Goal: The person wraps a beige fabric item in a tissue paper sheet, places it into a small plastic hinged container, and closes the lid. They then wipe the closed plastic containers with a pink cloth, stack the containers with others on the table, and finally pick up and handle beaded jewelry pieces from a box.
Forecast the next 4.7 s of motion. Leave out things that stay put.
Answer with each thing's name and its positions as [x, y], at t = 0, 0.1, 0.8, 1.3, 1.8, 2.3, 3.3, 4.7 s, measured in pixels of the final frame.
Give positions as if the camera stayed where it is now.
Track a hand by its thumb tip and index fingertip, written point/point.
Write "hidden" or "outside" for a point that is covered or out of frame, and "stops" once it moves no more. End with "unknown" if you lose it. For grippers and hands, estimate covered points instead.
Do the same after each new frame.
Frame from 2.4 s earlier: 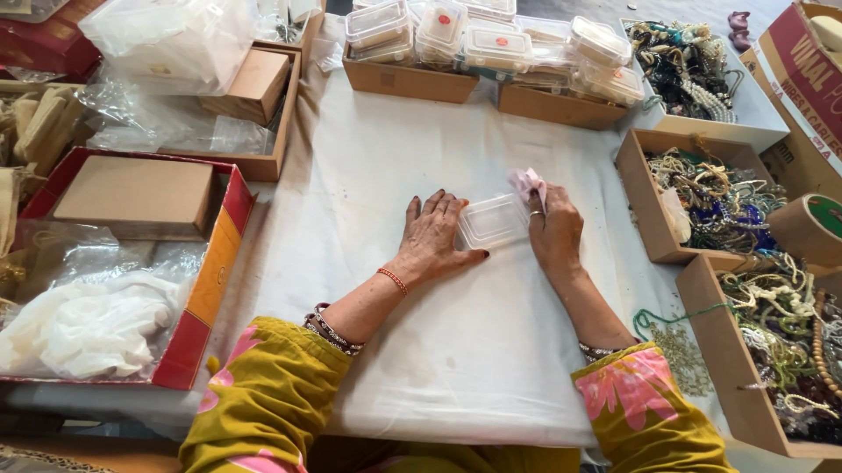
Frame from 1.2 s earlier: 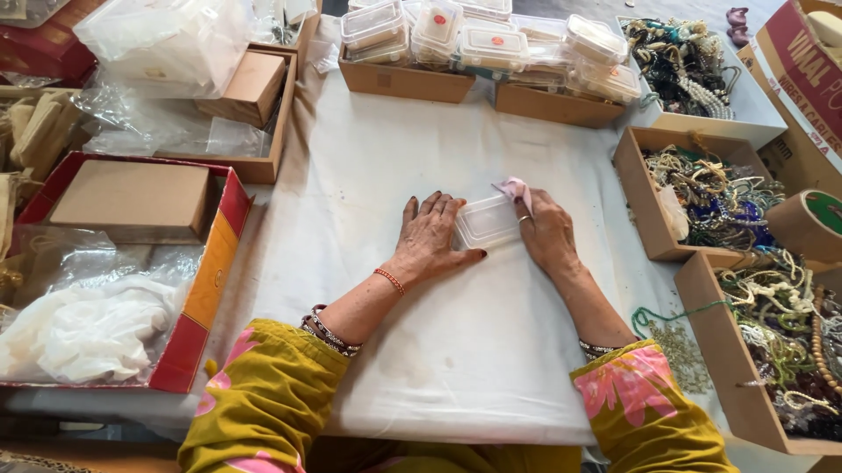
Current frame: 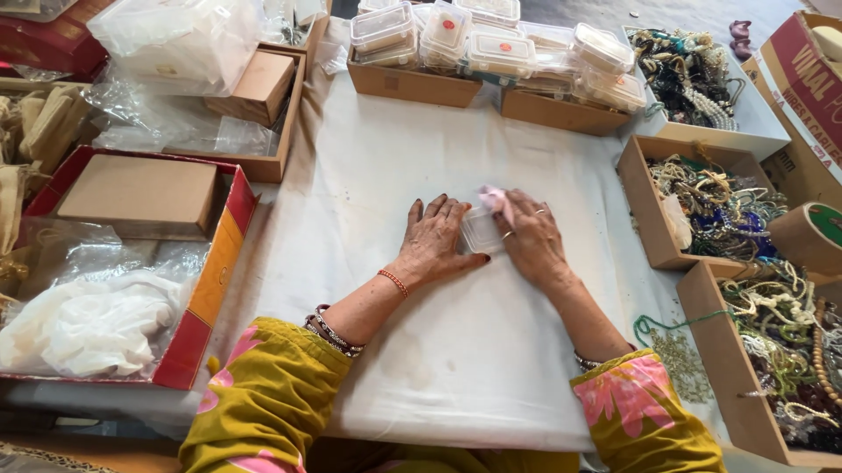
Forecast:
clear plastic hinged container: [487, 229] [491, 225] [493, 226] [482, 232] [516, 219] [495, 224] [484, 220] [486, 227]
pink cloth: [496, 201] [513, 195] [515, 194] [487, 203] [459, 217] [515, 182] [501, 195] [496, 198]
right hand: [496, 216]/[497, 197] [515, 212]/[513, 194] [515, 210]/[510, 194] [488, 226]/[487, 203] [479, 243]/[461, 212] [523, 200]/[526, 181] [504, 216]/[499, 195] [496, 219]/[496, 199]

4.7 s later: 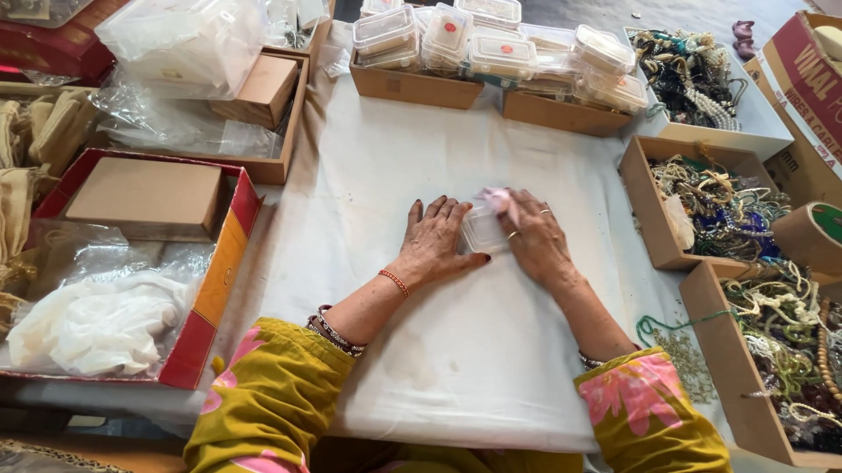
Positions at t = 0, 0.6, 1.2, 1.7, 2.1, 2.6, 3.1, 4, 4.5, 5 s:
clear plastic hinged container: [488, 229] [478, 235] [511, 218] [487, 231] [491, 227] [475, 233] [476, 236] [484, 230] [514, 219] [491, 225]
pink cloth: [497, 200] [481, 208] [459, 216] [495, 193] [513, 198] [471, 207] [473, 201] [487, 201] [459, 224] [508, 188]
right hand: [498, 220]/[498, 200] [487, 231]/[485, 208] [475, 248]/[462, 211] [505, 211]/[503, 190] [513, 212]/[506, 191] [476, 233]/[466, 210] [489, 219]/[486, 193] [494, 223]/[494, 203] [485, 246]/[459, 224] [518, 215]/[513, 185]

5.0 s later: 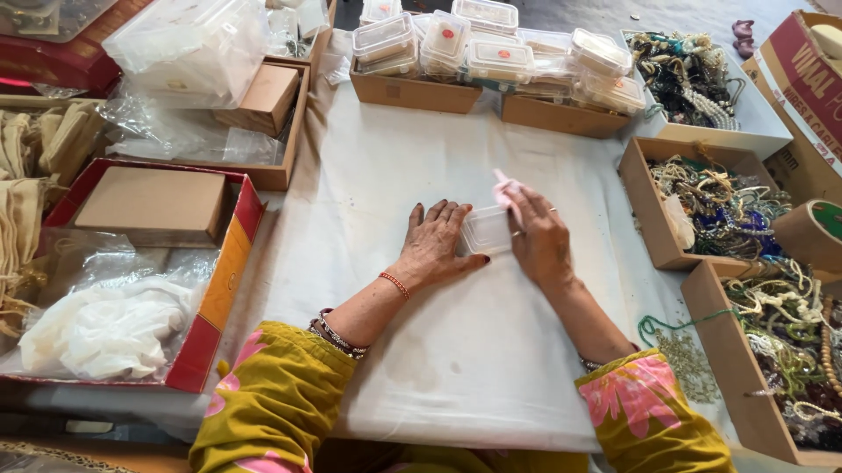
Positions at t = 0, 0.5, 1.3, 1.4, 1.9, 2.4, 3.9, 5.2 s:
pink cloth: [507, 192] [522, 203] [519, 198] [496, 189] [517, 200] [506, 203] [516, 199] [510, 196]

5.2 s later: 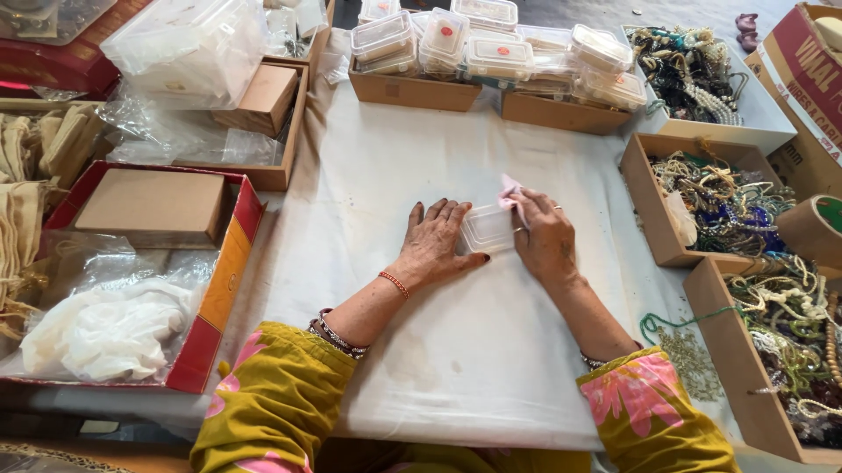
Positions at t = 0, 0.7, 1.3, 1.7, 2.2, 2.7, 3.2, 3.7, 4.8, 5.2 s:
clear plastic hinged container: [492, 227] [488, 229] [490, 226] [491, 227] [481, 234] [508, 218] [492, 227] [496, 222] [442, 210] [479, 213]
pink cloth: [510, 193] [499, 195] [503, 195] [506, 200] [477, 215] [474, 220] [508, 194] [529, 197] [479, 237] [525, 197]
left hand: [484, 264]/[466, 205] [485, 263]/[467, 205] [484, 262]/[466, 203] [484, 263]/[466, 205] [484, 264]/[465, 205] [483, 262]/[466, 205] [485, 262]/[467, 204] [486, 257]/[467, 199] [441, 185]/[432, 171] [456, 205]/[438, 183]
right hand: [522, 222]/[511, 198] [512, 220]/[507, 200] [514, 216]/[510, 198] [512, 220]/[507, 203] [493, 241]/[480, 213] [489, 233]/[480, 209] [522, 219]/[515, 195] [529, 204]/[528, 194] [468, 237]/[470, 213] [513, 205]/[514, 193]

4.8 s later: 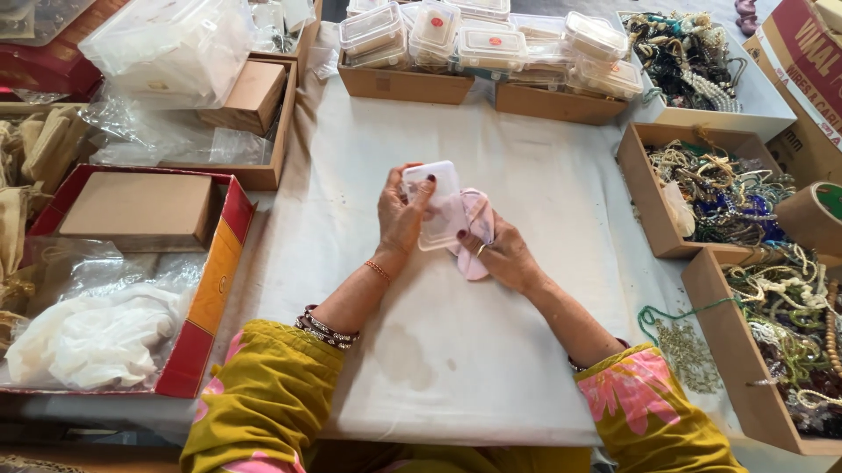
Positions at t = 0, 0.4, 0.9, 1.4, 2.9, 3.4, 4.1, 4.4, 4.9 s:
clear plastic hinged container: [437, 205] [474, 207] [469, 220] [468, 191] [342, 167] stops
pink cloth: [475, 231] [520, 189] [467, 204] [542, 182] hidden hidden hidden hidden outside
green bead strand: hidden hidden hidden hidden [772, 329] [772, 329] [772, 329] [780, 329] [823, 287]
left hand: [435, 180]/[426, 165] [451, 199]/[433, 178] [478, 235]/[469, 202] [464, 210]/[455, 180] [462, 243]/[465, 222] stops
right hand: [464, 232]/[465, 207] [509, 197]/[509, 186] [486, 226]/[476, 195] [540, 189]/[535, 177] [551, 223]/[553, 213] [645, 297]/[637, 290] [812, 323]/[808, 309] [794, 319]/[811, 311] outside

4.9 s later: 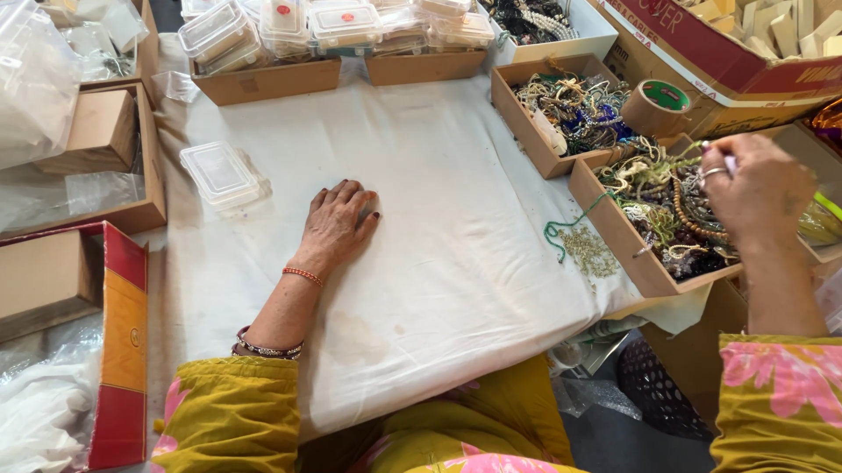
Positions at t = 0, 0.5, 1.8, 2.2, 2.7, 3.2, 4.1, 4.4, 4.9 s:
pink cloth: [728, 164] [770, 162] hidden [679, 164] [750, 150] [653, 153] [673, 196] [677, 204] [792, 145]
green bead strand: [658, 167] [680, 211] [507, 198] stops
golden bead strand: hidden hidden [630, 178] [636, 173] [668, 177] [592, 164] [531, 221] stops
pale green bead strand: hidden hidden hidden hidden hidden hidden [639, 209] [644, 204] [719, 155]
right hand: [714, 158]/[718, 162] [779, 145]/[773, 138] [629, 191]/[625, 180] [667, 156]/[672, 159] [762, 141]/[759, 130] [642, 134]/[643, 127] [648, 213]/[653, 204] [662, 200]/[666, 199] [791, 132]/[789, 131]

